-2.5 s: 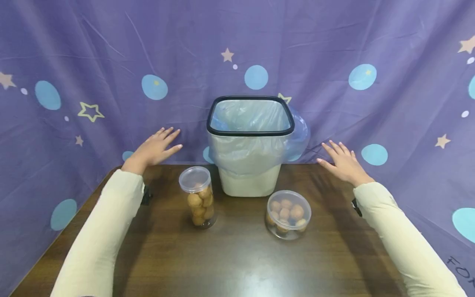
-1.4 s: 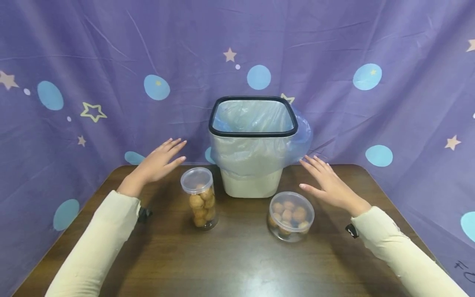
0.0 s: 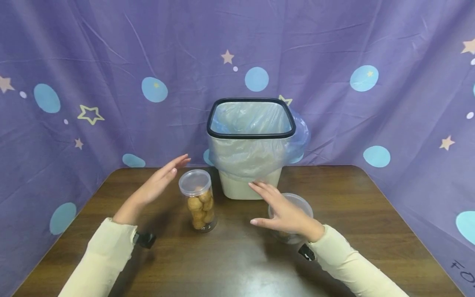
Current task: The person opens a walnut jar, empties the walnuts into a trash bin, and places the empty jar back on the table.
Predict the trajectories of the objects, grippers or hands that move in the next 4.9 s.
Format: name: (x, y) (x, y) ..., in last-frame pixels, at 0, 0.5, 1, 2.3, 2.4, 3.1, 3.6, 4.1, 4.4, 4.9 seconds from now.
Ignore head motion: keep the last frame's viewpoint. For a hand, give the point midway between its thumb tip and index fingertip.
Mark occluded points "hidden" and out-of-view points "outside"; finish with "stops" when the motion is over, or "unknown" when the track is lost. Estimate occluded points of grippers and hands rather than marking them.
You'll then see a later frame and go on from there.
tall clear plastic walnut jar: (200, 205) (200, 205) (200, 205) (201, 204) (200, 204) (202, 207) (207, 205) (216, 202) (223, 200) (235, 197)
small clear round jar lid: (194, 182) (194, 182) (194, 182) (195, 182) (195, 181) (198, 185) (202, 181) (206, 174) (206, 170) (217, 174)
left hand: (176, 162) (179, 171) (183, 177) (191, 180) (191, 180) (195, 186) (200, 181) (204, 174) (204, 169) (212, 172)
right hand: (245, 202) (227, 210) (212, 209) (197, 207) (196, 208) (194, 211) (200, 210) (213, 207) (220, 207) (231, 208)

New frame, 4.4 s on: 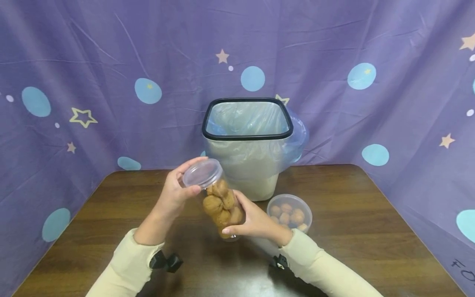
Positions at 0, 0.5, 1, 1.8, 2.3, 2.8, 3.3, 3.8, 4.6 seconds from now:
tall clear plastic walnut jar: (220, 204) (232, 201) (240, 202) (252, 207) stops
small clear round jar lid: (202, 173) (213, 177) (217, 183) (223, 189) stops
left hand: (199, 173) (208, 176) (213, 182) (223, 188) stops
right hand: (217, 211) (228, 212) (241, 212) (253, 214) stops

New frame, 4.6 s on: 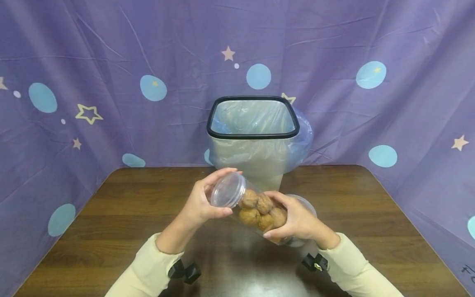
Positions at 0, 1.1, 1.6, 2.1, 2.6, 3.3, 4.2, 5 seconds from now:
tall clear plastic walnut jar: (255, 208) (259, 202) (260, 211) (261, 211) (259, 204) (259, 198) (259, 214) (258, 213)
small clear round jar lid: (228, 191) (230, 185) (227, 195) (229, 195) (228, 190) (228, 183) (227, 202) (226, 201)
left hand: (230, 189) (221, 183) (225, 194) (229, 195) (228, 189) (225, 182) (217, 194) (221, 199)
right hand: (256, 215) (262, 212) (264, 218) (265, 217) (263, 212) (262, 206) (263, 219) (263, 218)

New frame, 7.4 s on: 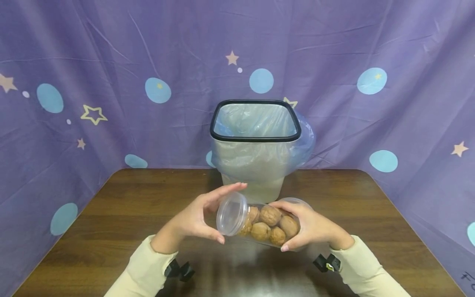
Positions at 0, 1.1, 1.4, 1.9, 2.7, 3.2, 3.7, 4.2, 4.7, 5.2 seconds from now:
tall clear plastic walnut jar: (264, 222) (264, 209) (264, 207) (268, 207) (277, 204) (288, 201) (297, 196) (304, 192) (314, 181) (323, 170)
small clear round jar lid: (232, 214) (234, 195) (232, 191) (228, 189) (217, 193) (210, 200) (207, 208) (205, 213) (205, 216) (206, 220)
left hand: (227, 211) (230, 191) (228, 189) (223, 187) (214, 191) (206, 198) (203, 206) (202, 211) (203, 214) (205, 218)
right hand: (268, 228) (267, 216) (269, 215) (272, 214) (282, 211) (293, 209) (303, 207) (309, 202) (318, 193) (326, 183)

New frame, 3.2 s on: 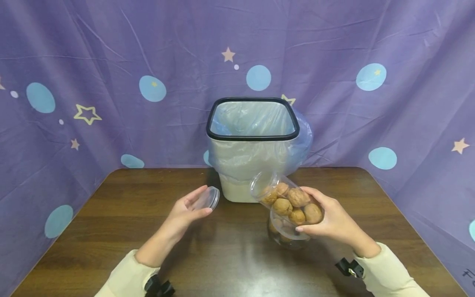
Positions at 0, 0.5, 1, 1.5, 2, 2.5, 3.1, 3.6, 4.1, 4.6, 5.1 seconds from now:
tall clear plastic walnut jar: (286, 200) (296, 196) (303, 191) (313, 180) (321, 169) (326, 158) (331, 144) (329, 132) (329, 129) (331, 125) (330, 119)
small clear round jar lid: (207, 200) (205, 209) (203, 213) (203, 216) (204, 220) stops
left hand: (204, 199) (201, 206) (200, 211) (201, 214) (203, 218) (203, 219) (203, 218) (201, 216) (196, 201) (193, 168) (194, 137)
right hand: (292, 209) (301, 206) (308, 202) (317, 193) (325, 182) (331, 171) (335, 157) (334, 145) (334, 140) (337, 135) (336, 129)

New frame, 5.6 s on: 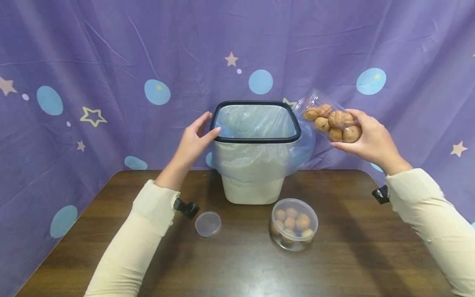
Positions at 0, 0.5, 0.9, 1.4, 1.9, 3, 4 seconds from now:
tall clear plastic walnut jar: (328, 118) (321, 116) (319, 113) (317, 112) (312, 108) (304, 105) (297, 106)
left hand: (210, 121) (218, 114) (221, 113) (220, 116) stops
right hand: (334, 129) (327, 124) (326, 121) (324, 119) (320, 114) (314, 107) (309, 105)

